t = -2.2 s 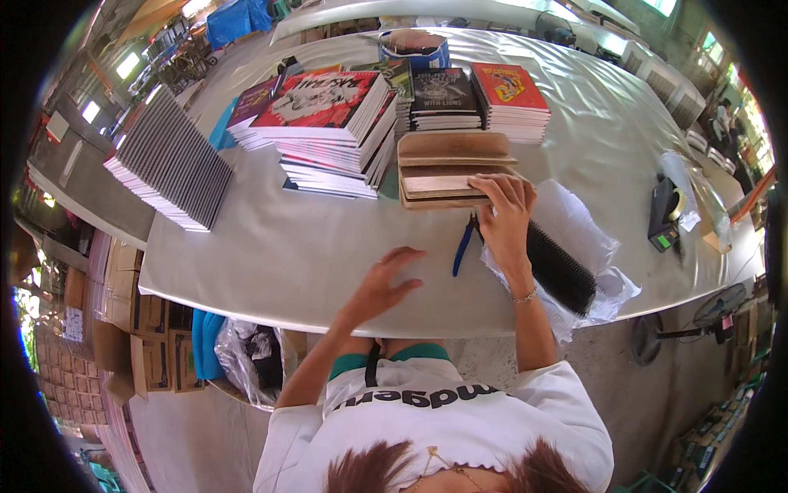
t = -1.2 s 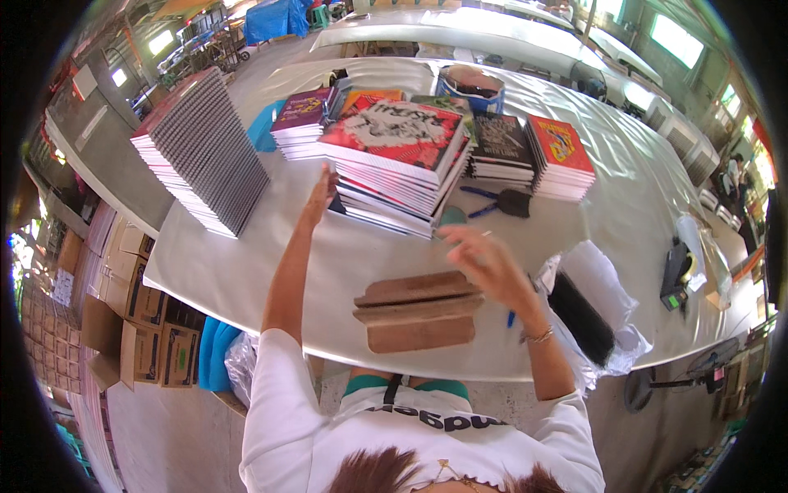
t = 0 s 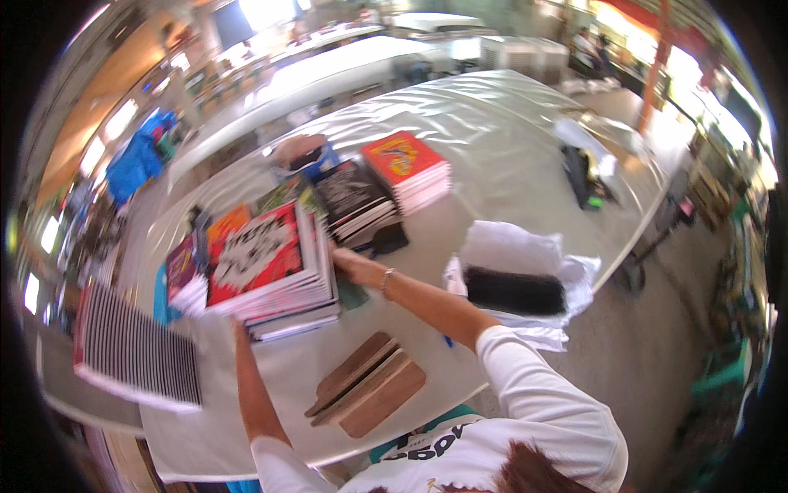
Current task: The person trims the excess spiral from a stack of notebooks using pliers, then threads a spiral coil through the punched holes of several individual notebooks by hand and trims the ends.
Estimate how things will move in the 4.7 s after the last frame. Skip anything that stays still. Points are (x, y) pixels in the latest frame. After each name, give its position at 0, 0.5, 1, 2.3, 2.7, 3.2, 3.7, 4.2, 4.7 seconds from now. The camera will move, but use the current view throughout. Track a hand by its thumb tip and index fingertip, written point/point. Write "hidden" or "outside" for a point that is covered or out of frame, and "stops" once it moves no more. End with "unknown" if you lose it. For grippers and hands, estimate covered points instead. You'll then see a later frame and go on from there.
stack of unbound notebooks: (273, 274) (263, 285) (297, 289) (304, 307) stops
red baseball notebook: (255, 254) (243, 265) (282, 265) (369, 274) (388, 321) (315, 395) (322, 397) (317, 406) (314, 401)
black spiral coil: hidden hidden hidden hidden hidden hidden (462, 257) (396, 326) (404, 347)
left hand: (249, 312)/(249, 302) (246, 321)/(246, 312) (260, 337)/(254, 335) (269, 441)/(266, 424) (292, 430)/(278, 413) (294, 415)/(265, 388) (262, 417)/(260, 386) (371, 396)/(321, 379) (379, 371)/(359, 375)
right hand: (311, 265)/(308, 273) (307, 249)/(303, 270) (328, 256)/(321, 269) (405, 273)/(393, 250) (419, 311)/(410, 284) (470, 257)/(463, 243) (469, 263)/(468, 258) (407, 326)/(397, 317) (391, 359)/(381, 353)

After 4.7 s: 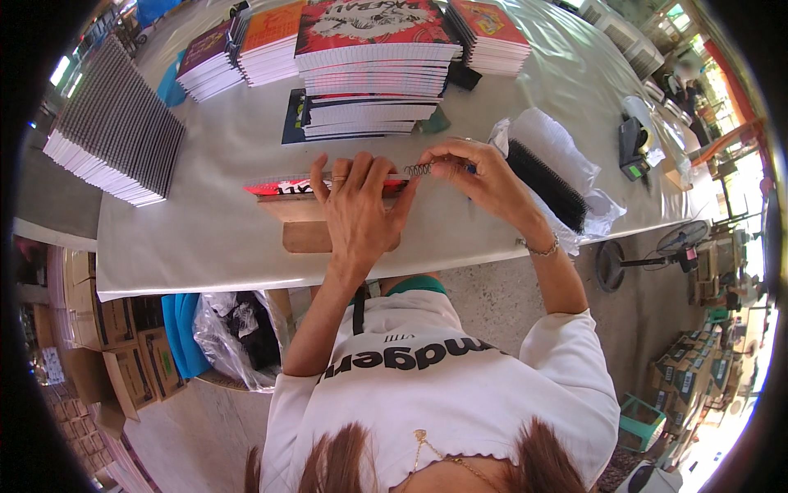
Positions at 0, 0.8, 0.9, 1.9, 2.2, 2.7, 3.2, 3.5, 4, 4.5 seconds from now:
black spiral coil: (456, 165) (444, 166) (444, 166) (440, 187) (436, 196) (441, 177) (442, 177) (442, 180) (430, 178) (462, 216)
left hand: (410, 181)/(386, 174) (416, 187)/(390, 168) (416, 187)/(390, 168) (405, 209)/(399, 193) (397, 214)/(396, 194) (404, 193)/(397, 171) (411, 191)/(395, 169) (408, 192)/(396, 170) (404, 190)/(403, 167) (400, 207)/(404, 187)
right hand: (434, 170)/(425, 160) (431, 176)/(422, 159) (431, 176)/(422, 159) (431, 199)/(423, 186) (430, 207)/(421, 194) (430, 191)/(424, 173) (429, 186)/(426, 169) (430, 186)/(424, 171) (432, 180)/(428, 169) (442, 130)/(435, 96)

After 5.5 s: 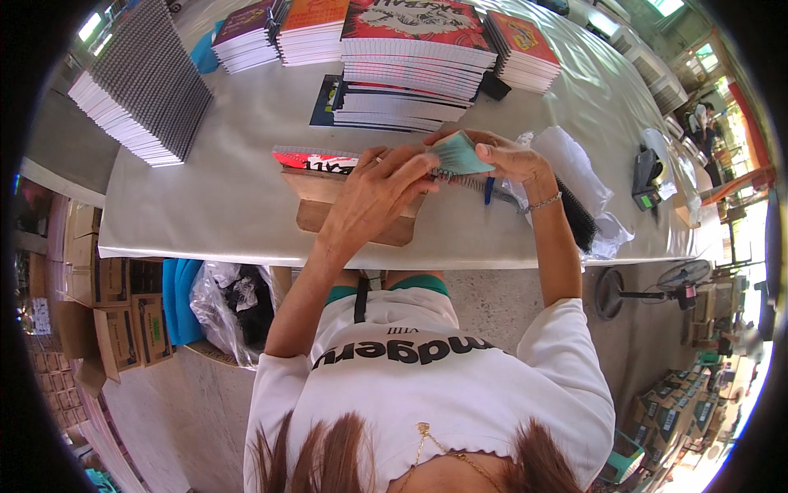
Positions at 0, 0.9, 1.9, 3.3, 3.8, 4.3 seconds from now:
wooden slotted stand: (327, 200) (318, 210) (387, 223) (371, 217) (364, 218) (364, 218)
red baseball notebook: (345, 164) (355, 170) (357, 164) (362, 170) (355, 171) (358, 166)
black spiral coil: (480, 186) (478, 223) (462, 210) (451, 195) (438, 205) (421, 186)
green rubber pad: (461, 154) (441, 177) (438, 171) (424, 147) (384, 172) (356, 146)
left hand: (424, 184)/(428, 167) (408, 183)/(383, 166) (407, 187)/(378, 158) (379, 175)/(349, 148) (367, 169)/(332, 144) (355, 170)/(326, 145)
right hand: (483, 147)/(433, 147) (453, 184)/(422, 162) (450, 175)/(411, 159) (427, 156)/(397, 150) (397, 163)/(376, 146) (370, 150)/(352, 138)

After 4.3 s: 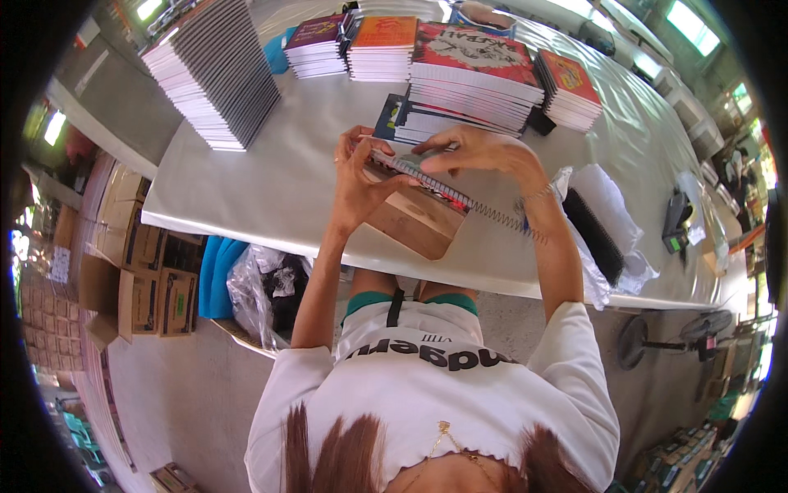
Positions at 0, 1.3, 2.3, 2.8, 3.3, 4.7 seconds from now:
wooden slotted stand: (416, 218) (416, 218) (416, 218) (460, 205) (429, 197) (429, 197)
red baseball notebook: (414, 180) (404, 178) (417, 172) (440, 176) (443, 179) (445, 180)
black spiral coil: (468, 203) (421, 183) (428, 168) (453, 168) (454, 171) (457, 174)
green rubber pad: (416, 160) (370, 151) (437, 152) (442, 161) stops
blue-handled pliers: (524, 222) (524, 222) (524, 222) (524, 222) (562, 194) (479, 240)
left hand: (411, 183)/(388, 157) (366, 152)/(362, 130) (366, 154)/(364, 139) (392, 178)/(380, 164) (391, 177)/(390, 171) (384, 187)/(392, 166)
right hand: (429, 165)/(412, 154) (387, 148)/(382, 145) (417, 163)/(418, 153) (527, 207)/(558, 196) (556, 199)/(563, 185) (474, 220)/(476, 205)

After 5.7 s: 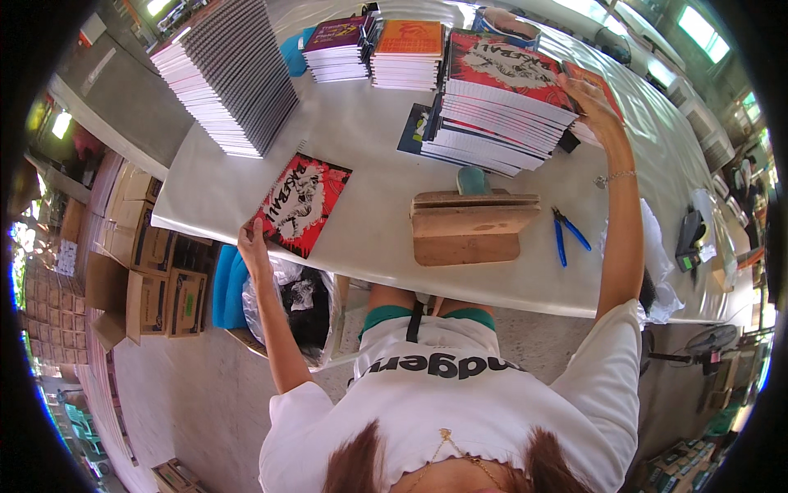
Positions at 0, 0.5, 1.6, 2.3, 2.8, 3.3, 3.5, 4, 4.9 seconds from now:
red baseball notebook: (508, 65) (554, 73) (446, 193) (460, 194) (464, 194) stops
bundle of black coils in white wrapping: (649, 265) (649, 265) (649, 265) (634, 262) (627, 248) stops
left hand: (258, 216)/(257, 218) (279, 199)/(260, 188) (398, 199)/(381, 159) (396, 184)/(382, 146) (363, 179)/(359, 148) (323, 179)/(322, 150) (326, 177)/(322, 150) (368, 182)/(355, 156) (424, 198)/(419, 174)
right hand: (560, 77)/(559, 90) (587, 101)/(593, 85) (631, 222)/(634, 203) (634, 234)/(636, 229) (616, 229)/(631, 225) (628, 227)/(636, 225) (639, 237)/(641, 232) (635, 235)/(640, 228) (643, 210)/(643, 201)

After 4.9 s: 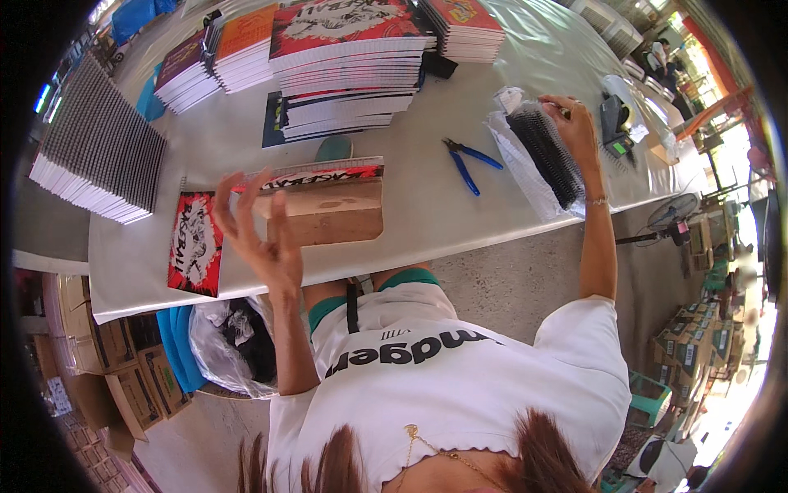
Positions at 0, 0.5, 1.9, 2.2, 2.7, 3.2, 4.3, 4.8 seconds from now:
wooden slotted stand: (330, 210) (330, 210) (330, 210) (330, 210) (330, 210) (288, 220) (318, 222) (322, 223)
red baseball notebook: (313, 175) (313, 175) (286, 179) (283, 178) (277, 167) (276, 183) (275, 186) (279, 189)
black spiral coil: (542, 108) (417, 149) (436, 201) (443, 211) (424, 188) (438, 186) (418, 196) (413, 190)
green rubber pad: (334, 149) (334, 149) (334, 149) (334, 159) (395, 153) (393, 149) (356, 171) (354, 160)
left hand: (282, 193)/(266, 172) (393, 170)/(359, 150) (372, 210)/(378, 186) (374, 220)/(385, 196) (384, 199)/(380, 181) (382, 187)/(374, 164) (358, 187)/(327, 164) (349, 186)/(310, 145)
right hand: (547, 108)/(544, 99) (405, 155)/(396, 143) (404, 134)/(395, 125) (344, 172)/(331, 158) (402, 178)/(380, 153) (419, 134)/(375, 136) (369, 169)/(349, 141) (353, 164)/(346, 149)

